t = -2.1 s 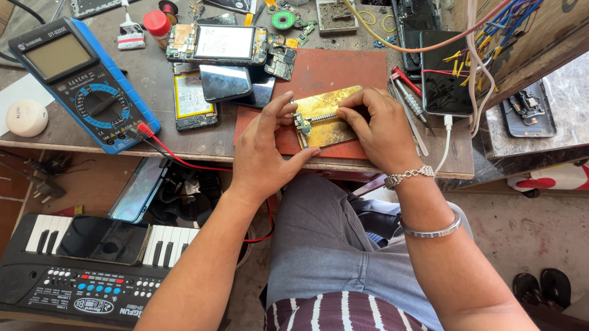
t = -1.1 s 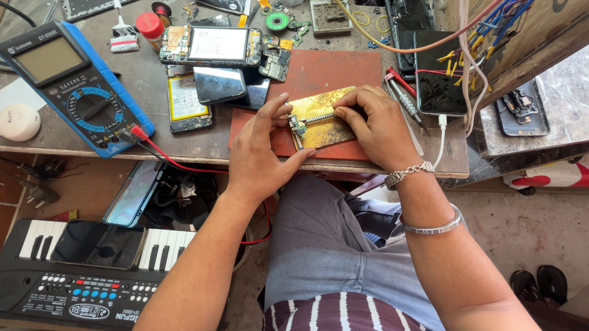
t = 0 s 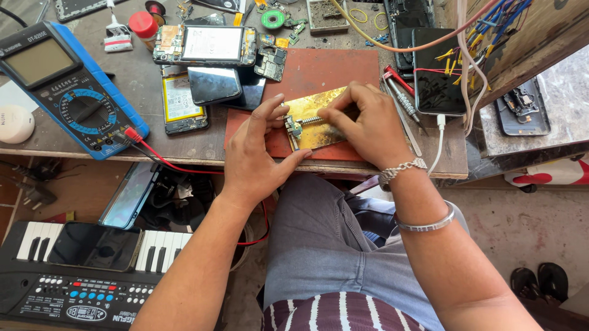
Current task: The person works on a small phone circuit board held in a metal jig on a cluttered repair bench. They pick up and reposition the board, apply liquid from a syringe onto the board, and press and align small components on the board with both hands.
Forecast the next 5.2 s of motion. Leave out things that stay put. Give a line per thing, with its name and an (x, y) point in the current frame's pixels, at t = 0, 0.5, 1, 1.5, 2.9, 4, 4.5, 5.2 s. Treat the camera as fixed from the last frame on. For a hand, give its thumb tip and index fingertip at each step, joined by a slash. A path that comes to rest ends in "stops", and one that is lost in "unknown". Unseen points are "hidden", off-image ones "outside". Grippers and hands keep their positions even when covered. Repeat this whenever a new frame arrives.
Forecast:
gold metal PCB holder jig: (321, 118) (322, 118) (321, 118) (324, 118) (310, 115) (310, 123) (306, 127) (304, 122)
small green phone circuit board: (293, 127) (293, 127) (292, 126) (293, 125) (318, 142) (339, 150) (342, 126) (340, 119)
left hand: (309, 153)/(280, 96) (310, 153)/(280, 96) (310, 153)/(280, 97) (307, 154)/(281, 93) (297, 150)/(295, 130) (312, 167)/(313, 153) (298, 152)/(299, 144) (301, 147)/(300, 136)
right hand: (325, 112)/(341, 111) (324, 110)/(337, 111) (327, 110)/(337, 110) (349, 139)/(365, 128) (347, 117)/(342, 79) (311, 174)/(343, 93) (345, 165)/(309, 77) (321, 152)/(336, 80)

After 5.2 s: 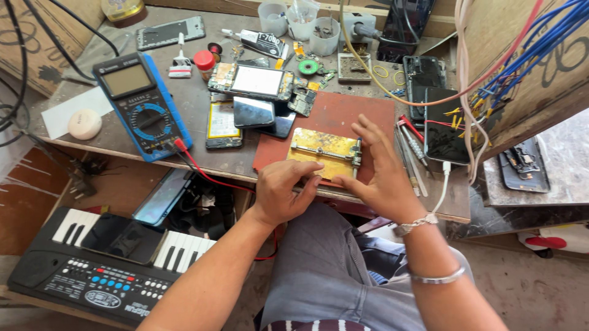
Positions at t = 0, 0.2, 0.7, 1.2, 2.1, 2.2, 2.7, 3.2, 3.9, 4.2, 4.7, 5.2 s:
left hand: (318, 175)/(319, 165) (318, 174)/(319, 165) (319, 175)/(321, 166) (316, 181)/(317, 172) (313, 179)/(318, 175) (313, 179)/(317, 174) (312, 178)/(314, 175) (313, 178)/(316, 174) (313, 181)/(315, 176) stops
right hand: (335, 182)/(355, 123) (346, 166)/(368, 123) (351, 162)/(367, 125) (353, 162)/(371, 127) (351, 163)/(368, 125) (351, 163)/(367, 125) (352, 160)/(369, 123) (353, 159)/(369, 123) (352, 163)/(368, 128) stops

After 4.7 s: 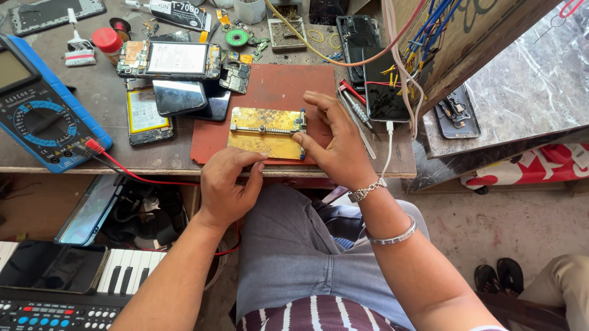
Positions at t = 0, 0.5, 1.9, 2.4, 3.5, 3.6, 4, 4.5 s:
black smartphone with red rubber band: (386, 85) (386, 85) (386, 85) (376, 87) (363, 85) stops
right hand: (298, 138)/(307, 97) (297, 138)/(309, 98) (403, 140)/(412, 123) (386, 128)/(388, 114) (375, 121)/(377, 110) (374, 120)/(376, 110) (379, 121)/(383, 108) (396, 133)/(397, 117)

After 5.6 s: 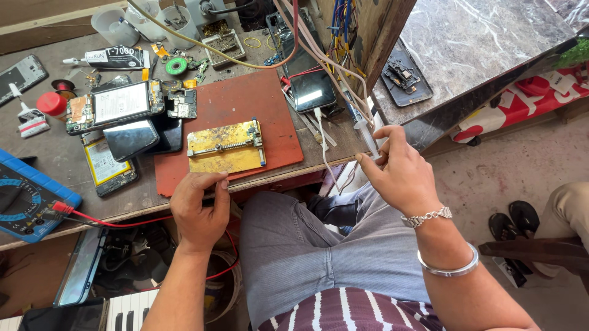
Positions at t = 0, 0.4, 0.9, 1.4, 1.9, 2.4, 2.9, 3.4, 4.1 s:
flux syringe with blue label: (362, 127) (357, 114) (361, 117) (359, 113) (373, 140) (310, 155) (296, 189) (308, 183) (311, 152)
left hand: (224, 178)/(221, 175) (223, 179)/(222, 176) (224, 179)/(222, 176) (223, 178)/(222, 176) (223, 179)/(222, 176) (224, 178)/(221, 172) (239, 180)/(231, 165) (239, 180)/(232, 176) (234, 185)/(232, 182)
right hand: (359, 158)/(381, 136) (358, 132)/(371, 115) (370, 103)/(380, 103) (356, 124)/(372, 112) (375, 156)/(392, 146) (329, 174)/(331, 159) (310, 201)/(312, 193) (320, 197)/(324, 187) (330, 188)/(324, 156)

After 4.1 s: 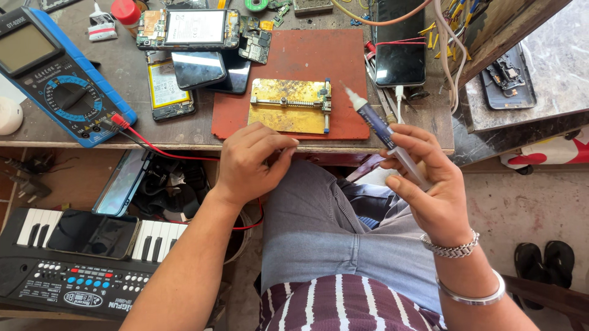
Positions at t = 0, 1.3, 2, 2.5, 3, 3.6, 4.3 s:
flux syringe with blue label: (383, 133) (406, 61) (388, 71) (387, 70) (386, 72) (387, 72) (397, 71)
left hand: (291, 146)/(291, 143) (285, 156)/(293, 128) (292, 151)/(298, 130) (294, 150)/(300, 131) unknown
right hand: (393, 178)/(397, 141) (410, 62)/(497, 17) (395, 69)/(480, 36) (391, 74)/(472, 36) (390, 80)/(468, 39) (392, 78)/(475, 40) (385, 78)/(437, 62)

